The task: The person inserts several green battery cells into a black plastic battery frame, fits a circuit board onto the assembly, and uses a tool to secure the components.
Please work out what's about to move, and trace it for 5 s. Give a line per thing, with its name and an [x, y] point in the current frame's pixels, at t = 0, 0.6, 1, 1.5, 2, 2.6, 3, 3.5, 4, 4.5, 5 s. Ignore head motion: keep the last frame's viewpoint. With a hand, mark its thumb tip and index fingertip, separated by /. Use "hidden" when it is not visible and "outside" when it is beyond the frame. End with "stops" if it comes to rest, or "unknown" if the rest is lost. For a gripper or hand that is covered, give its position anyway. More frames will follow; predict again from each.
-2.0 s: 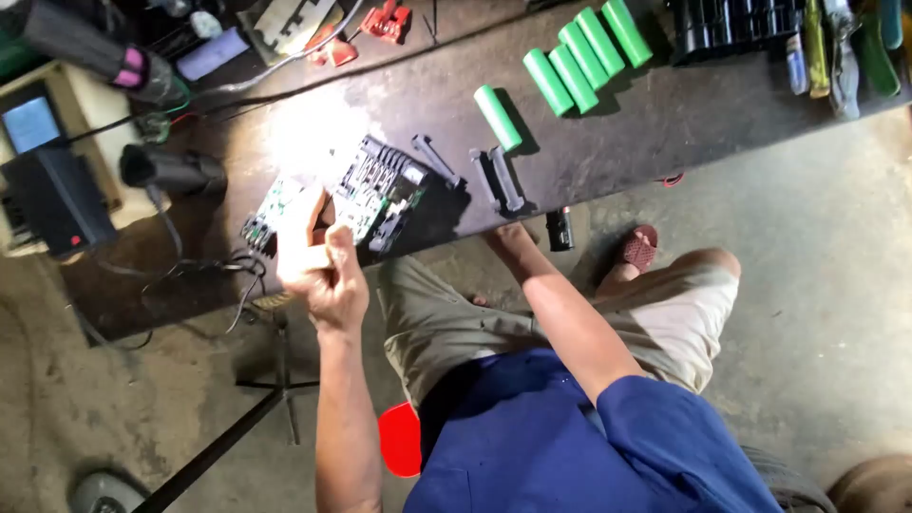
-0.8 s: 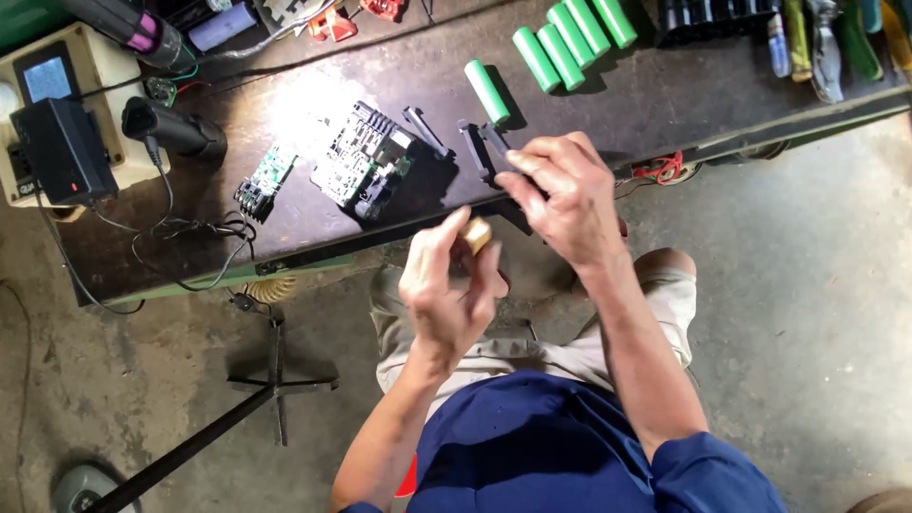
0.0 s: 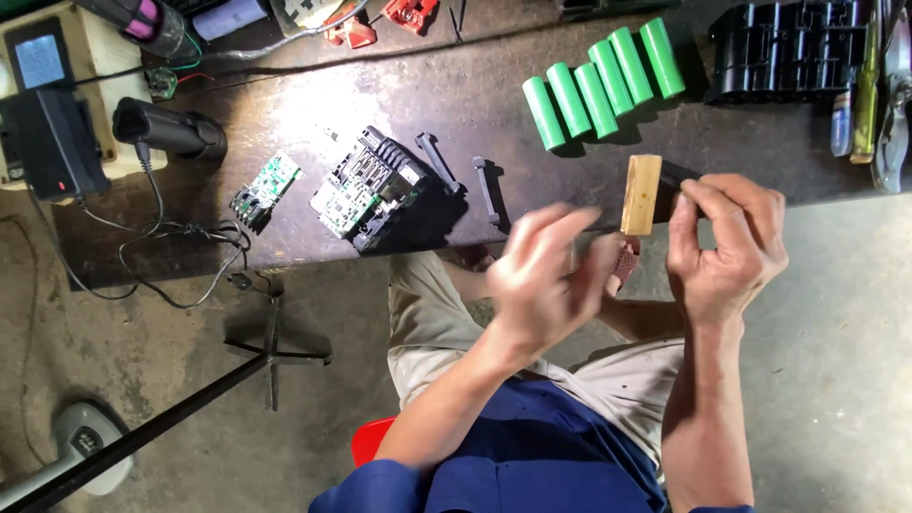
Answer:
black battery frame with circuit board: [369, 190] [369, 190] [369, 190] [359, 189] [364, 212] [362, 209] [366, 207] [363, 205] [366, 202] [354, 183] [354, 183]
black plastic spacer strip: [487, 190] [500, 223] [495, 233] [508, 186] [517, 185] [522, 182] [521, 181] [519, 182] [523, 182] [504, 185] [508, 190]
black plastic spacer strip: [437, 162] [437, 162] [437, 162] [437, 162] [437, 162] [437, 162] [437, 162] [437, 162] [437, 162] [437, 162] [462, 184]
left hand: [612, 240]/[591, 216] [489, 251]/[491, 265] [482, 265]/[487, 260] [349, 233]/[305, 184] [322, 250]/[309, 198] [310, 245]/[312, 192] [313, 242]/[313, 190] [307, 237]/[309, 185] [320, 242]/[306, 188] [434, 263]/[422, 253] [441, 217]/[438, 195]
right hand: [687, 188]/[688, 184] [583, 255]/[580, 253] [484, 242]/[478, 248] [505, 197]/[497, 214] [513, 200]/[505, 201] [510, 204]/[513, 204] [507, 202]/[516, 205] [510, 201]/[514, 209] [514, 201]/[512, 210] [499, 213]/[509, 208] [514, 202]/[514, 196]

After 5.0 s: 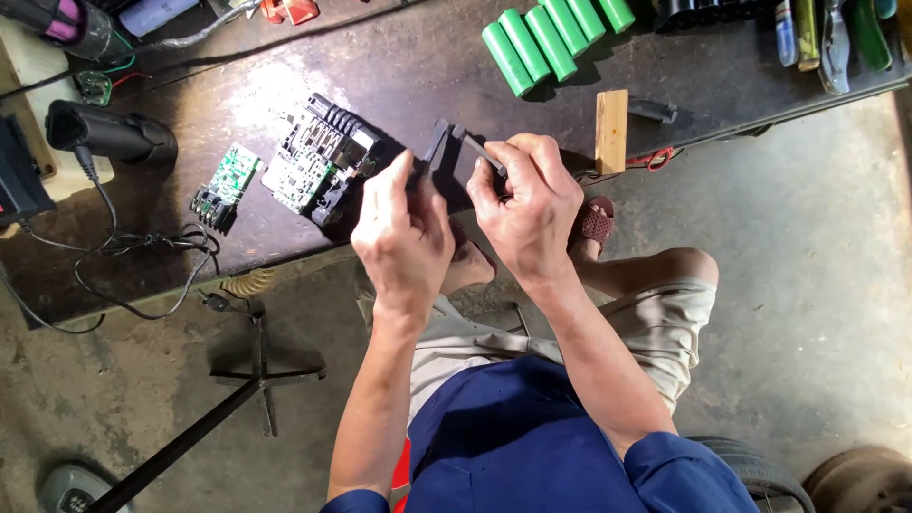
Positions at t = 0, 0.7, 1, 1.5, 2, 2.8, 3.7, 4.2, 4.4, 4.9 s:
black plastic spacer strip: [480, 150] [473, 142] [470, 142] [490, 132] [483, 135] [484, 153] [445, 206] [438, 202] [461, 218] [473, 244]
black plastic spacer strip: [433, 147] [440, 151] [450, 153] [459, 176] [447, 135] stops
pair of green battery cells: [516, 51] [516, 51] [516, 51] [516, 51] [516, 51] [516, 51] [495, 74] [509, 120] [510, 220] [503, 252]
left hand: [418, 180]/[410, 156] [422, 174]/[422, 166] [428, 176]/[426, 168] [451, 194]/[465, 190] [442, 159]/[432, 144] [474, 159]/[479, 141] [440, 220]/[440, 187] [451, 217]/[415, 168] [471, 234]/[436, 187] [478, 273]/[460, 232]
right hand: [488, 155]/[488, 148] [486, 154]/[484, 147] [486, 153]/[482, 145] [510, 148]/[508, 148] [513, 149]/[523, 132] [532, 132]/[543, 114] [492, 99]/[520, 82] [505, 145]/[519, 146] [502, 241]/[504, 231] [490, 269]/[499, 258]

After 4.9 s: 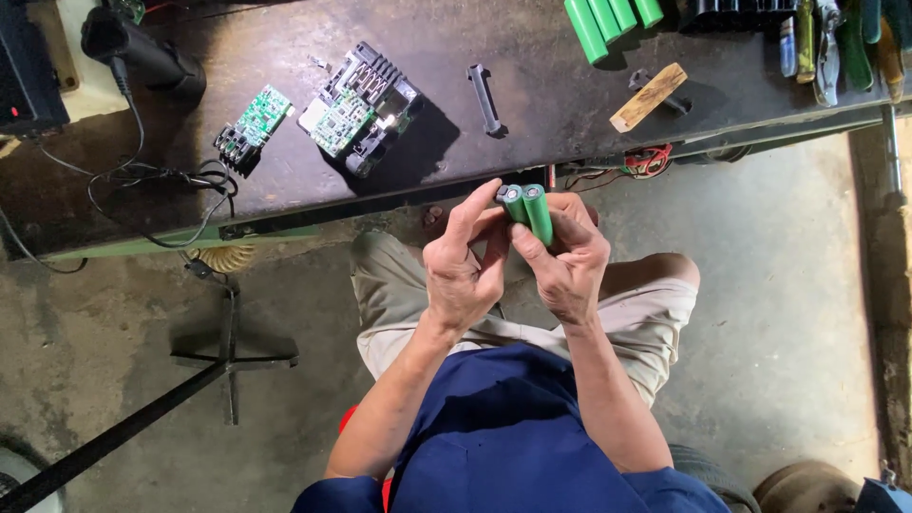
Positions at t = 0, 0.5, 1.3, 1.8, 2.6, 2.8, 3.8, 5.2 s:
black plastic spacer strip: [503, 197] [498, 217] [477, 252] [477, 251] [457, 255] [436, 253] hidden hidden
pair of green battery cells: [527, 211] [517, 228] [482, 256] [482, 259] [456, 259] [442, 260] [415, 239] [443, 196]
left hand: [502, 228]/[495, 180] [514, 243]/[501, 202] [464, 269]/[463, 229] [470, 271]/[475, 230] [452, 275]/[446, 226] [444, 280]/[427, 234] [395, 233]/[396, 213] [391, 200]/[360, 171]
right hand: [514, 226]/[522, 217] [502, 240]/[514, 219] [492, 264]/[503, 242] [489, 271]/[501, 253] [456, 285]/[469, 247] [444, 285]/[453, 241] [429, 264]/[436, 240] [456, 214]/[469, 187]

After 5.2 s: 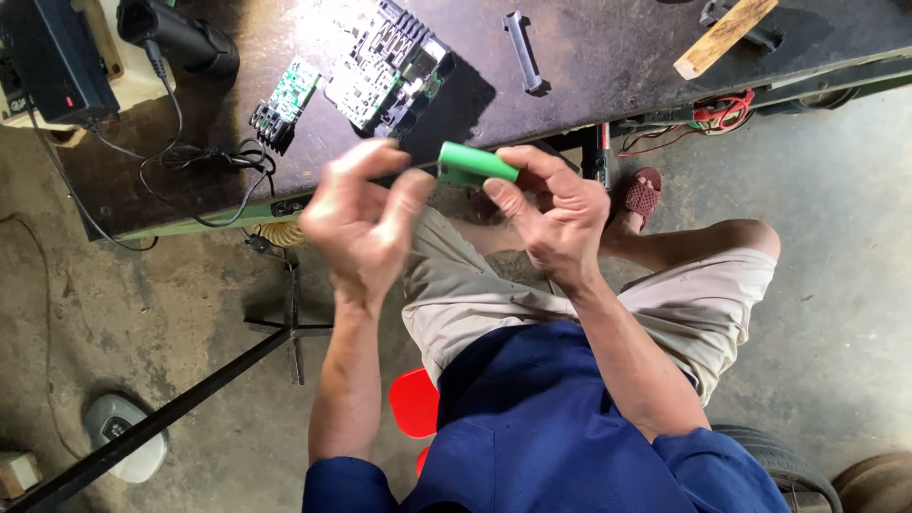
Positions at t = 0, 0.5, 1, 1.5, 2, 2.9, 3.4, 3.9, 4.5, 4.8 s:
black battery frame with circuit board: [389, 71] [406, 83] [408, 81] [401, 77] [373, 63] [370, 81] [362, 78] [367, 77] [371, 55] [369, 55]
black plastic spacer strip: hidden hidden hidden hidden hidden [337, 58] hidden hidden [335, 29] [310, 41]
pair of green battery cells: [477, 165] [489, 139] [436, 129] [397, 117] [343, 91] [334, 54] [299, 64] [290, 66] [346, 9] [320, 22]
left hand: [420, 172]/[386, 142] [400, 145]/[353, 81] [407, 149]/[354, 83] [396, 140]/[357, 86] [373, 113]/[340, 77] [385, 87]/[320, 49] [366, 76]/[305, 53] [370, 81]/[314, 55] [376, 85]/[314, 54] [377, 86]/[317, 49]
right hand: [491, 184]/[505, 153] [503, 161]/[522, 137] [455, 147]/[458, 117] [424, 139]/[407, 102] [344, 91]/[355, 79] outside outside/[319, 30] outside/[312, 32] outside outside

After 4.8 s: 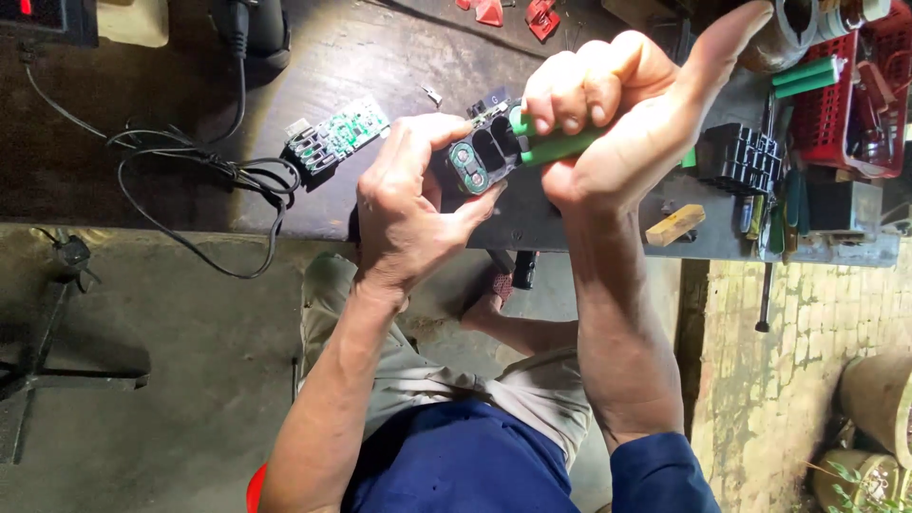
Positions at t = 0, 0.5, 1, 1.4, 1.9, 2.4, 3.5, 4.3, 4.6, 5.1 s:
black plastic spacer strip: [527, 143] [619, 124] hidden hidden hidden hidden hidden hidden hidden hidden
pair of green battery cells: [556, 137] [640, 117] [565, 120] [557, 123] [552, 126] [547, 130] [553, 127] [678, 148] [652, 156] [619, 166]
left hand: [494, 180]/[468, 127] [488, 185]/[472, 135] [487, 184]/[469, 136] [485, 184]/[469, 137] [484, 182]/[467, 130] [483, 183]/[459, 130] [483, 186]/[467, 132] [493, 188]/[479, 140] [495, 190]/[474, 129] [501, 204]/[456, 136]
right hand: [757, 46]/[612, 123] [872, 55]/[704, 111] outside/[615, 84] [711, 9]/[600, 97] [707, 42]/[595, 114] [687, 52]/[589, 124] [686, 1]/[589, 102] [733, 75]/[689, 90] [621, 114]/[606, 141] [662, 124]/[651, 133]

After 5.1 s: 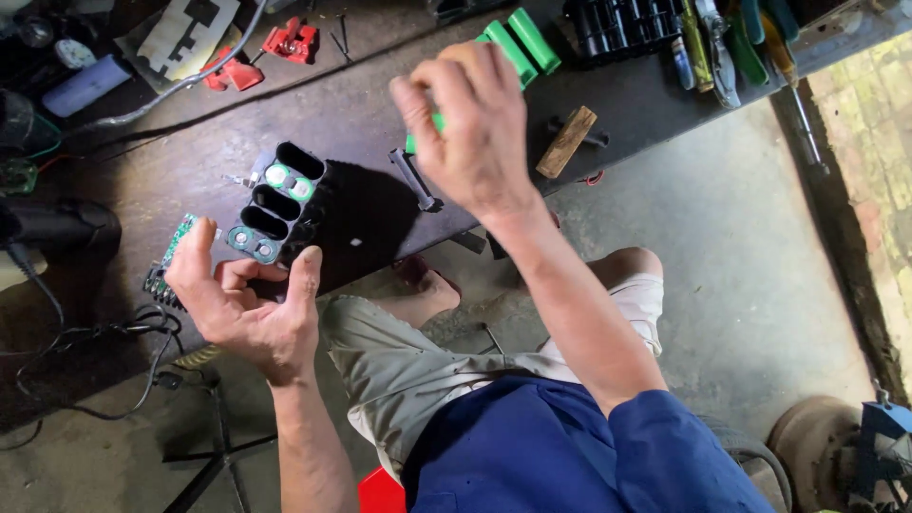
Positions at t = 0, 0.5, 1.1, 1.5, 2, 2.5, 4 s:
black plastic spacer strip: [413, 180] [413, 180] [413, 180] [410, 172] [406, 162] [401, 151] [380, 191]
pair of green battery cells: [425, 134] [445, 139] stops
green battery cell: [484, 81] [484, 81] [491, 82] [492, 84] [482, 91] [417, 112] [360, 24]
left hand: [308, 245]/[208, 225] [406, 281]/[388, 274] [444, 183]/[413, 162] [457, 164]/[442, 102] [457, 161]/[438, 109] [437, 183]/[417, 166] [379, 224]/[365, 187]
right hand: [399, 86]/[423, 87] [484, 93]/[510, 67] [484, 105]/[514, 62] [489, 109]/[517, 67] [492, 111]/[504, 68] [481, 100]/[506, 96] [390, 31]/[399, 10]

